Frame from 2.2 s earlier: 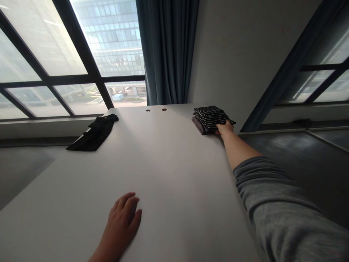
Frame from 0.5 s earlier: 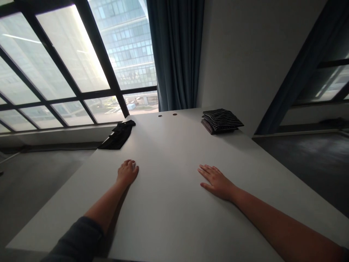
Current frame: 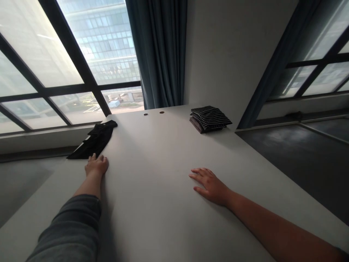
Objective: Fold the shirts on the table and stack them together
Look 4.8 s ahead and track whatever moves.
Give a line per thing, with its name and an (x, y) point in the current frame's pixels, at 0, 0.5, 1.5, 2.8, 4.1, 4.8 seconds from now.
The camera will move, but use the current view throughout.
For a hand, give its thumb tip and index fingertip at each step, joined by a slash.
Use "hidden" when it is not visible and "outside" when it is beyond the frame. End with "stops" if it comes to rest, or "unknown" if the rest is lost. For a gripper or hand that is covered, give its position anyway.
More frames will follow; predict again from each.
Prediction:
black polo shirt: (95, 140) (108, 148) (151, 176) (170, 176) (170, 177) (166, 174)
right hand: (194, 188)/(189, 176) (195, 188)/(188, 176) (200, 175)/(195, 171) (189, 185)/(186, 181) (178, 165)/(173, 164) (171, 153)/(173, 151)

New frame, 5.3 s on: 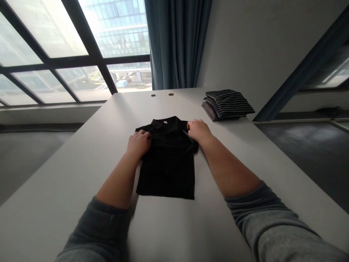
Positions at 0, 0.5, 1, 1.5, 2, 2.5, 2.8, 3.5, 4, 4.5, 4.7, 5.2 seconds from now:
black polo shirt: (168, 159) (167, 160) (168, 162) (167, 174) (168, 204) (173, 203) (170, 188) (168, 179) (164, 176) (164, 175) (163, 172) (159, 182)
left hand: (149, 141)/(149, 138) (161, 146)/(159, 147) (155, 178)/(161, 161) (149, 225)/(158, 207) (134, 245)/(147, 227) (164, 200)/(159, 192) (145, 170)/(138, 165) (146, 144)/(142, 141) (119, 137)/(115, 138) (135, 135)/(127, 132) (134, 131)/(131, 131) (125, 235)/(134, 223)
right hand: (188, 132)/(186, 131) (170, 140)/(165, 139) (170, 138)/(166, 138) (185, 218)/(174, 202) (212, 233)/(206, 232) (189, 192)/(186, 177) (197, 158)/(198, 148) (199, 135)/(202, 130) (209, 131)/(208, 128) (208, 135)/(210, 130) (208, 134)/(209, 129) (194, 224)/(179, 218)

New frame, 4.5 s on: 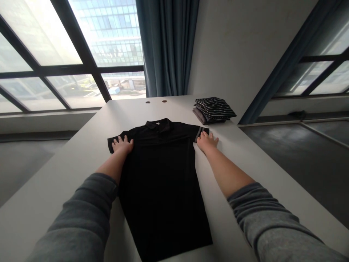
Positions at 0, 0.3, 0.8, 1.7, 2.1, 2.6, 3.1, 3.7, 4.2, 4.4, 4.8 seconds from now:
black polo shirt: (162, 176) (161, 174) (159, 180) (163, 189) (164, 184) (162, 180) (163, 181) (168, 177) stops
left hand: (133, 140)/(125, 137) (132, 136)/(129, 135) (130, 231)/(137, 220) (122, 229)/(121, 224) (130, 210)/(134, 190) (134, 153)/(133, 147) (133, 139)/(128, 139) (147, 135)/(144, 131) (162, 138)/(161, 137) (161, 137)/(160, 138) (160, 133)/(160, 134)
right hand: (200, 137)/(202, 132) (200, 136)/(201, 132) (193, 215)/(178, 210) (215, 206)/(202, 194) (210, 198)/(204, 180) (201, 143)/(199, 138) (197, 137)/(198, 138) (184, 132)/(188, 127) (165, 134)/(162, 133) (165, 135)/(163, 134) (167, 131)/(165, 132)

